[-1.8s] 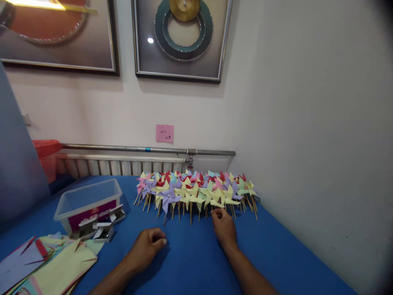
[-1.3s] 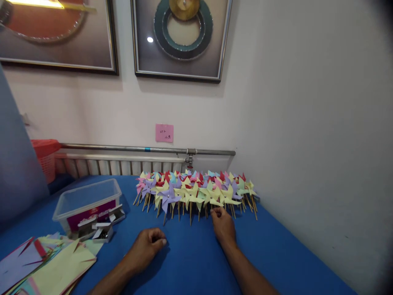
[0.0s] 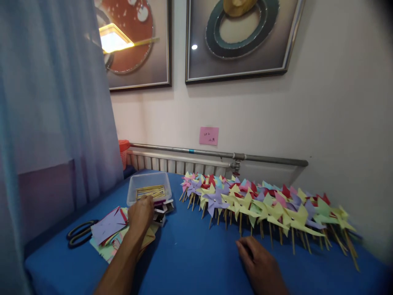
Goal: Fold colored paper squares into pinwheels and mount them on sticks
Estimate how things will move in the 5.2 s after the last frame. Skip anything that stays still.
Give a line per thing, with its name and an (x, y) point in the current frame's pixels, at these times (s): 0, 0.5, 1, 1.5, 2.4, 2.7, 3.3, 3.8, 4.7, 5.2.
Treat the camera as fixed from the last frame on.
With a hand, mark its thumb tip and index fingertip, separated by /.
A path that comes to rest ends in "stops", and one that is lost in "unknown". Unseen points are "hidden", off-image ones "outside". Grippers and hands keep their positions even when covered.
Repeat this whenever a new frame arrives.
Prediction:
yellow paper square folded into pinwheel: (146, 236) (146, 236) (146, 236) (146, 236) (135, 241) (142, 240) (143, 240) (122, 245) (221, 234) (223, 238)
left hand: (150, 200)/(151, 202) (149, 214)/(152, 215) (150, 203)/(152, 202) (142, 204)/(144, 203) (138, 243)/(135, 237) (141, 244)/(138, 238) (140, 247)/(140, 249) (136, 230)/(138, 229) (214, 225)/(208, 230) (208, 229)/(207, 232)
right hand: (236, 241)/(238, 251) (234, 241)/(236, 249) (234, 239)/(236, 249) (235, 238)/(237, 247) (238, 238)/(239, 247) (239, 237)/(239, 246) (240, 238)/(240, 247) (238, 240)/(239, 249) (218, 230)/(214, 226) (216, 231)/(213, 231)

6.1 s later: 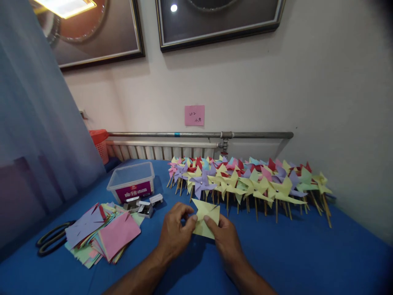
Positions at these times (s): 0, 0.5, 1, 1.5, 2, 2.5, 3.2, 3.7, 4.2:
yellow paper square folded into pinwheel: (206, 219) (198, 223) (198, 223) (198, 223) (199, 224) (199, 228) stops
left hand: (194, 216)/(195, 216) (197, 219)/(191, 222) (196, 221)/(191, 223) (198, 220)/(191, 222) (198, 220)/(192, 223) (198, 224)/(192, 226) (198, 224)/(192, 226) (200, 220)/(195, 226) (201, 219)/(193, 225)
right hand: (202, 214)/(202, 212) (198, 216)/(195, 215) (198, 217)/(195, 215) (197, 218)/(195, 216) (208, 207)/(197, 211) (200, 216)/(203, 218) (198, 219)/(202, 216) (200, 217)/(203, 214) (200, 217)/(203, 212)

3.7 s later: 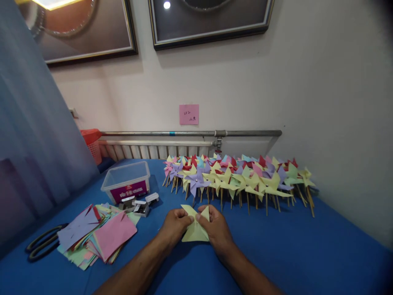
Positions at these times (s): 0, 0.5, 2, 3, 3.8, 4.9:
yellow paper square folded into pinwheel: (195, 225) (195, 225) (193, 222) (194, 221) (190, 217) (193, 222)
left hand: (196, 216)/(190, 222) (196, 215)/(189, 222) (197, 214)/(187, 220) (197, 213)/(187, 220) (190, 210)/(182, 216) (194, 215)/(187, 220)
right hand: (195, 213)/(198, 210) (195, 213)/(198, 209) (192, 213)/(196, 210) (194, 212)/(198, 209) (203, 204)/(196, 207) (192, 214)/(197, 208)

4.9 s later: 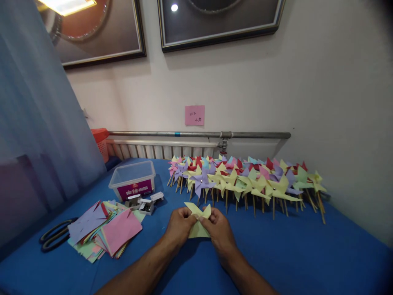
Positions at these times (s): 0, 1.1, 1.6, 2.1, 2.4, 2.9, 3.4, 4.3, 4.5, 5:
yellow paper square folded into pinwheel: (198, 222) (192, 214) (193, 211) (195, 210) (194, 210) (201, 221) stops
left hand: (199, 215)/(192, 220) (192, 207)/(185, 211) (196, 209)/(188, 215) (197, 211)/(191, 216) (197, 210)/(190, 216) (202, 217)/(194, 223) (202, 221)/(196, 223) stops
right hand: (197, 214)/(202, 209) (196, 226)/(196, 207) (198, 215)/(198, 223) (198, 216)/(199, 224) (197, 214)/(201, 220) (199, 213)/(202, 207) (201, 213)/(204, 209) (201, 213)/(205, 210) (202, 212)/(205, 210) (200, 215)/(205, 208)

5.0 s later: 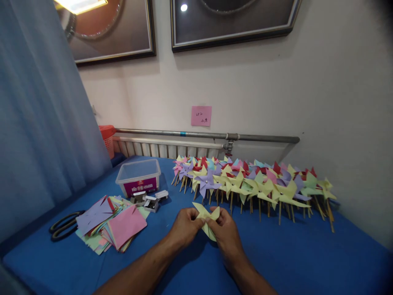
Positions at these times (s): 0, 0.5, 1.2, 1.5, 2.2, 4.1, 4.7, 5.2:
left hand: (204, 219)/(199, 222) (205, 219)/(199, 223) (206, 218)/(198, 222) (204, 216)/(198, 220) (168, 200)/(169, 205) (179, 224)/(181, 229) (180, 226)/(183, 230) (180, 223)/(182, 226)

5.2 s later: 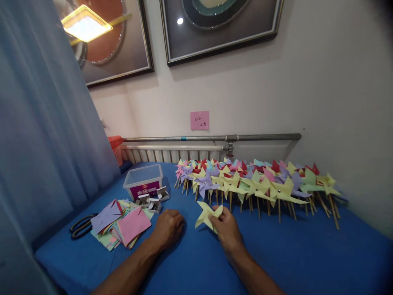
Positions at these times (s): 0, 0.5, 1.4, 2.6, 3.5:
left hand: (181, 222)/(183, 226) (204, 215)/(206, 218) (201, 215)/(202, 217) (200, 216)/(199, 220) (200, 217)/(198, 220)

